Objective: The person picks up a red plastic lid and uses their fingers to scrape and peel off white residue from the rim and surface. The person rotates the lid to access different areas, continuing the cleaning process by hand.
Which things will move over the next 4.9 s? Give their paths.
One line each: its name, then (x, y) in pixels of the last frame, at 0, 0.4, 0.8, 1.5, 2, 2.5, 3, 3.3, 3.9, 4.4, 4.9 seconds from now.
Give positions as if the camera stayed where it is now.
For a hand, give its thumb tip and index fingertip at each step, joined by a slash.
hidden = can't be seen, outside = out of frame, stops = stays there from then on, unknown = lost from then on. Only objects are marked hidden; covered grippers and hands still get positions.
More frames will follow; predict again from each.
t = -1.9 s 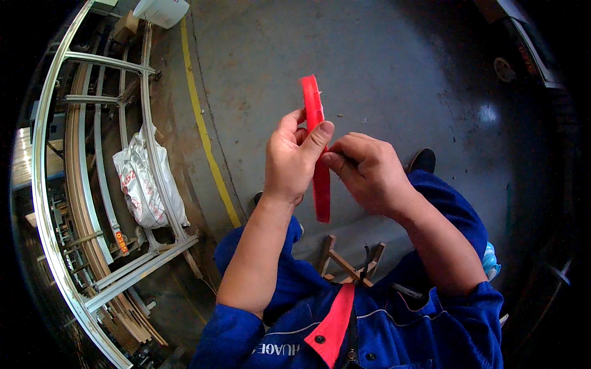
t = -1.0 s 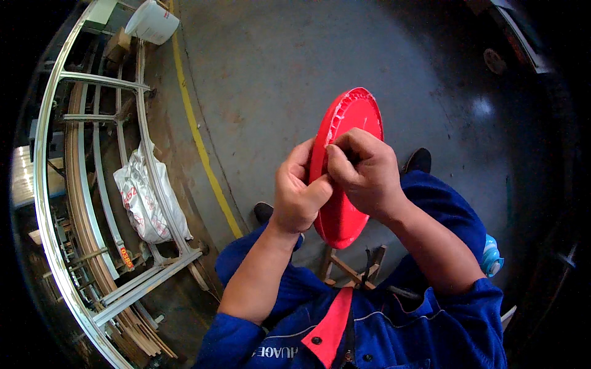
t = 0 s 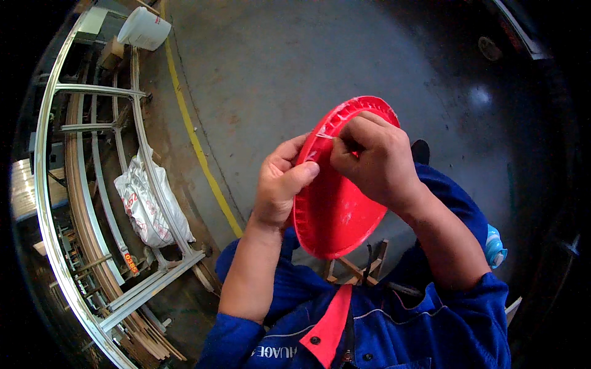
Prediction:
red plastic lid: (347, 177) (347, 173) (336, 157) (333, 153) (334, 153) (335, 151) (342, 156) (349, 160) (345, 149) (340, 145) (332, 148)
left hand: (314, 164)/(324, 132) (311, 163)/(318, 131) (318, 170)/(319, 129) (326, 165)/(318, 127) (320, 166)/(315, 127) (322, 169)/(317, 128) (318, 167)/(312, 128) (306, 162)/(308, 128) (283, 161)/(300, 125) (308, 182)/(309, 131) (307, 184)/(308, 128)
right hand: (336, 145)/(348, 145) (325, 145)/(334, 142) (323, 144)/(328, 138) (341, 141)/(341, 142) (322, 137)/(330, 135) (331, 138)/(333, 131) (328, 145)/(328, 144) (329, 153)/(329, 151) (338, 152)/(319, 141) (306, 164)/(307, 154) (314, 161)/(320, 156)

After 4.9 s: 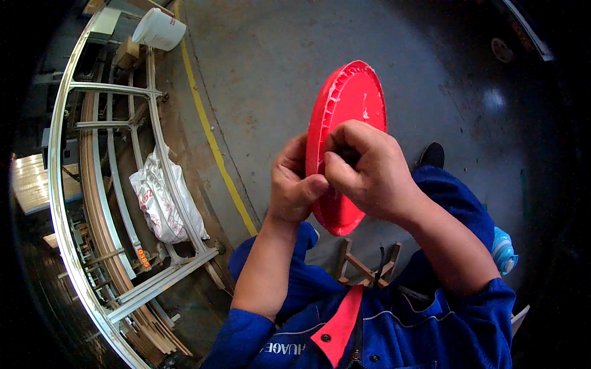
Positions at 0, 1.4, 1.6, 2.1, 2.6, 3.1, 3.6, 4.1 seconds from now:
red plastic lid: (347, 148) (341, 138) (345, 140) (352, 147) (353, 146) (354, 145) (355, 147) (366, 156)
left hand: (323, 182)/(324, 128) (353, 180)/(335, 126) (350, 178)/(332, 125) (327, 179)/(325, 127) (324, 176)/(320, 126) (318, 173)/(319, 125) (306, 169)/(314, 126) (294, 159)/(318, 123)
right hand: (330, 160)/(335, 156) (347, 153)/(345, 164) (344, 159)/(343, 168) (339, 164)/(335, 172) (339, 167)/(334, 174) (334, 182)/(332, 187) (330, 185)/(329, 189) (328, 184)/(324, 184)

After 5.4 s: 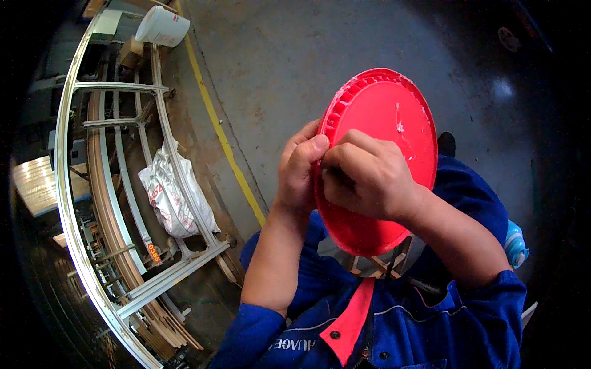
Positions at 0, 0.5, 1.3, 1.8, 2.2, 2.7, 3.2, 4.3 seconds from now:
red plastic lid: (377, 161) (378, 166) (366, 163) (361, 164) (358, 163) (354, 159) (339, 138) (330, 116)
left hand: (319, 136)/(343, 117) (323, 138)/(349, 119) (325, 139)/(348, 119) (326, 142)/(347, 121) (321, 139)/(345, 124) (321, 136)/(339, 118) (271, 125)/(297, 106) (254, 134)/(282, 103)
right hand: (336, 170)/(334, 166) (335, 178)/(339, 173) (345, 176)/(342, 170) (347, 184)/(343, 179) (351, 181)/(347, 178) (346, 198)/(351, 190) (372, 170)/(373, 165) (361, 206)/(365, 203)

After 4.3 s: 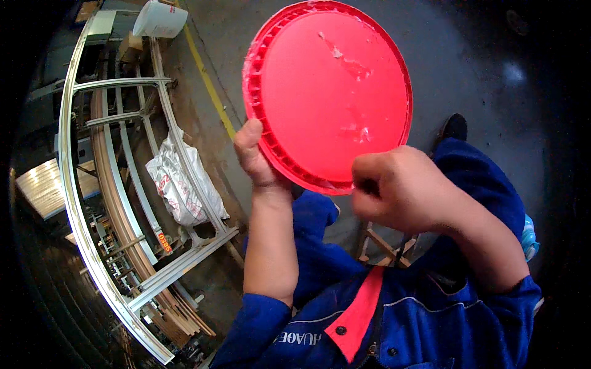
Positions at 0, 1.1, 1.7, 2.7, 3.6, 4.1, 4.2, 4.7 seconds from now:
red plastic lid: (328, 97) (336, 104) (336, 96) (345, 98) (348, 103) (318, 105) (318, 105) (327, 96)
left hand: (246, 121)/(276, 86) (247, 133)/(279, 86) (346, 139)/(326, 96) (351, 148)/(336, 101) (329, 97)/(328, 87) (289, 109)/(304, 93) (288, 111)/(304, 96) (311, 118)/(307, 96)
right hand: (364, 193)/(368, 189) (377, 158)/(362, 145) (340, 135)/(344, 119) (352, 120)/(354, 117) (337, 168)/(347, 163) (321, 176)/(330, 174) (322, 179)/(330, 175) (334, 176)/(342, 170)

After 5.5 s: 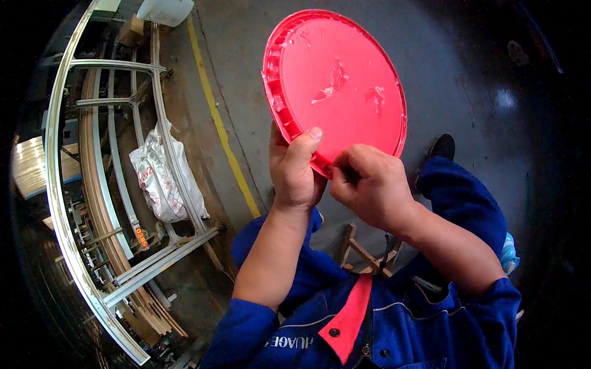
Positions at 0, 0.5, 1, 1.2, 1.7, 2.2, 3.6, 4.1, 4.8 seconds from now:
red plastic lid: (335, 95) (336, 94) (308, 84) (313, 84) (329, 89) (355, 100) (361, 103) (366, 108) (343, 105)
left hand: (316, 131)/(304, 93) (312, 135)/(300, 92) (282, 131)/(270, 92) (296, 135)/(278, 89) (301, 137)/(294, 94) (307, 138)/(319, 101) (310, 132)/(324, 95) (322, 136)/(329, 99) (297, 130)/(304, 95)
right hand: (337, 173)/(344, 170) (345, 166)/(344, 173) (355, 168)/(353, 183) (341, 173)/(339, 171) (336, 188)/(316, 176) (335, 195)/(333, 187) (350, 190)/(340, 180) (352, 201)/(354, 191) (377, 173)/(371, 168)

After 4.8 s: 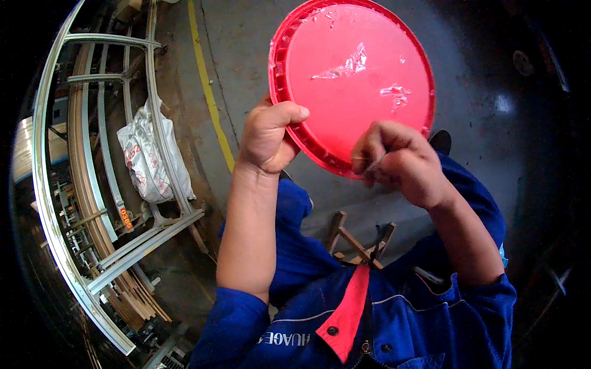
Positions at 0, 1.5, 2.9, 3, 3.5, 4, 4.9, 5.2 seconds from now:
red plastic lid: (352, 88) (309, 66) (346, 79) (349, 79) (348, 85) (338, 83) (331, 81) (333, 84)
left hand: (302, 108)/(310, 73) (290, 101)/(273, 63) (300, 105)/(306, 71) (299, 103)/(307, 71) (298, 97)/(311, 72) (292, 95)/(303, 70) (296, 98)/(300, 69) (292, 95)/(300, 71)
right hand: (386, 160)/(380, 154) (384, 121)/(386, 123) (354, 170)/(349, 157) (353, 171)/(350, 157) (355, 164)/(348, 152) (355, 154)/(350, 143) (358, 157)/(344, 148) (353, 156)/(347, 142)

